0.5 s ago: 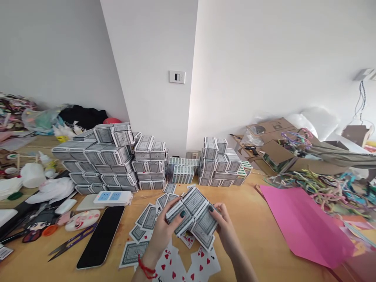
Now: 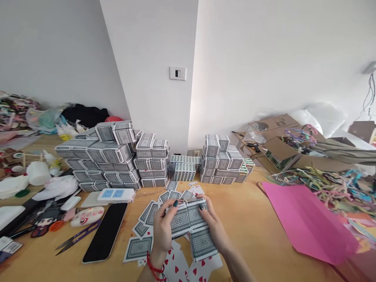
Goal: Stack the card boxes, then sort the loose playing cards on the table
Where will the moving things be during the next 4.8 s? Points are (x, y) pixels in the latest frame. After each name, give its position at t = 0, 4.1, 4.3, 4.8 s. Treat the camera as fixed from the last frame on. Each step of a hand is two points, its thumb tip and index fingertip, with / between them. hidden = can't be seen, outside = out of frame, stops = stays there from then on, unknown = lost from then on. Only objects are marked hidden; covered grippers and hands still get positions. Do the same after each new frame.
box made of folded playing cards: (193, 225) (231, 149) stops
left hand: (175, 204)/(181, 202) (213, 151)/(204, 139) (217, 166)/(207, 146) (213, 162)/(205, 148)
right hand: (202, 209)/(197, 200) (237, 162)/(241, 149) (231, 168)/(238, 154) (233, 165)/(236, 162)

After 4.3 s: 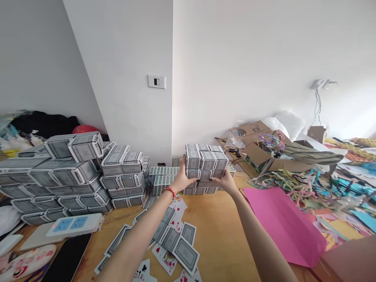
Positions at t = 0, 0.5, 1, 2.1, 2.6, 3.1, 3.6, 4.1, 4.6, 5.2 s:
flat piece of interlocked folded cards: (165, 232) (165, 232) (165, 232) (165, 232) (165, 232) (165, 232) (165, 232) (179, 216) (178, 218) (190, 212)
pile of loose playing cards: (155, 248) (155, 248) (155, 248) (155, 248) (155, 248) (152, 261) (163, 255) (163, 255) (161, 267) (172, 262)
left hand: (198, 178)/(188, 157) (194, 174)/(186, 159) (195, 176)/(187, 160) (194, 174)/(188, 160) (141, 263)/(145, 236) outside/(156, 279) (158, 233)/(158, 216) (156, 233)/(155, 218) outside/(164, 263) (178, 267)/(183, 243)
right hand: (213, 179)/(219, 164) (215, 175)/(218, 171) (218, 176)/(220, 171) (217, 173)/(229, 156) (228, 242)/(229, 229) outside/(166, 274) (185, 223)/(183, 220) (180, 231)/(181, 217) (183, 228)/(185, 216) (192, 220)/(195, 211)

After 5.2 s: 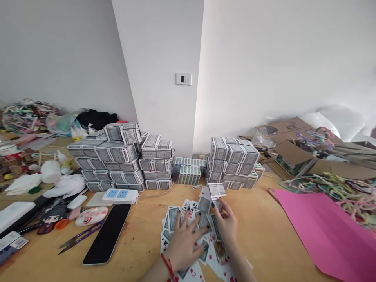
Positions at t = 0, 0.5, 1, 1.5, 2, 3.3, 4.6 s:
flat piece of interlocked folded cards: (217, 195) (219, 192) (232, 190) (232, 190) hidden (192, 213) (185, 212)
pile of loose playing cards: (197, 239) (190, 238) (194, 232) (191, 236) (181, 231) (192, 237) (192, 237)
left hand: (203, 245)/(207, 226) outside/(206, 265) (238, 258)/(234, 226) outside/(229, 263) (216, 251)/(218, 229) (188, 209)/(188, 201) (176, 206)/(177, 205)
right hand: (216, 207)/(219, 200) (219, 205)/(221, 199) (231, 202)/(232, 198) (233, 202)/(232, 199) unknown

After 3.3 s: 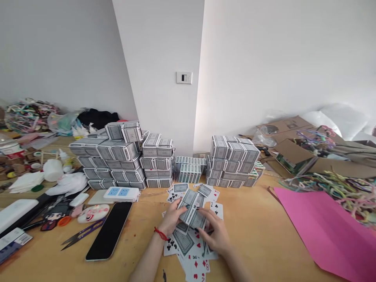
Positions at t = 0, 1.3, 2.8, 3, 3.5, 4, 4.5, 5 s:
flat piece of interlocked folded cards: (193, 209) (186, 208) (185, 207) (185, 205) (188, 210) (189, 212) (189, 215) (192, 220)
red hearts playing card: hidden (215, 239) (211, 220) (210, 220) (209, 227) (210, 230) (211, 235) (212, 241)
left hand: (189, 206)/(189, 199) (177, 203)/(177, 203) (178, 202)/(178, 198) (178, 202)/(178, 198) (181, 205)/(181, 201) (181, 206)/(180, 199) (182, 208)/(178, 199) (186, 211)/(186, 205)
right hand: (200, 228)/(198, 212) (211, 216)/(210, 211) (212, 218)/(209, 219) (211, 219)/(209, 222) (207, 224)/(209, 229) (207, 229)/(207, 232) (210, 237)/(209, 238) (209, 242)/(212, 243)

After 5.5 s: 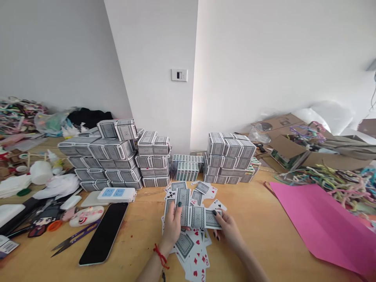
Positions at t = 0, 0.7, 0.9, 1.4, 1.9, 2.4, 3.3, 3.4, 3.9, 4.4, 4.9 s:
left hand: (181, 206)/(181, 201) (190, 213)/(187, 200) (190, 214)/(188, 202) (191, 215)/(188, 203) (192, 216)/(189, 205) (187, 213)/(184, 204) (191, 215)/(188, 206) (190, 214)/(186, 205) (189, 214)/(186, 204) (190, 215)/(187, 203) (184, 213)/(186, 212)
right hand: (215, 213)/(214, 221) (212, 213)/(213, 221) (211, 213)/(213, 221) (211, 215)/(214, 223) (211, 216)/(213, 224) (212, 215)/(212, 219) (209, 217)/(209, 221) (209, 217)/(209, 222) (212, 217)/(211, 220) (210, 217)/(211, 225) (216, 214)/(212, 205)

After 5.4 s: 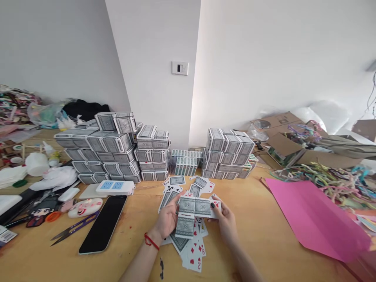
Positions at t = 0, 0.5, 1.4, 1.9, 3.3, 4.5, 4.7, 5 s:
flat piece of interlocked folded cards: (190, 213) (185, 213) (169, 217) (172, 209) (178, 213) (178, 216) stops
red hearts playing card: (215, 208) (214, 209) (213, 205) (190, 213) (205, 209) (203, 213) stops
left hand: (182, 211)/(186, 192) (186, 207)/(183, 200) (165, 209)/(166, 199) (170, 207)/(169, 198) (181, 207)/(178, 200) (182, 210)/(178, 202) stops
right hand: (214, 206)/(212, 199) (220, 208)/(221, 220) (215, 207)/(215, 212) (198, 223)/(194, 217) (209, 207)/(214, 218) (207, 210)/(210, 223) (206, 211)/(208, 223) (205, 211)/(206, 224)

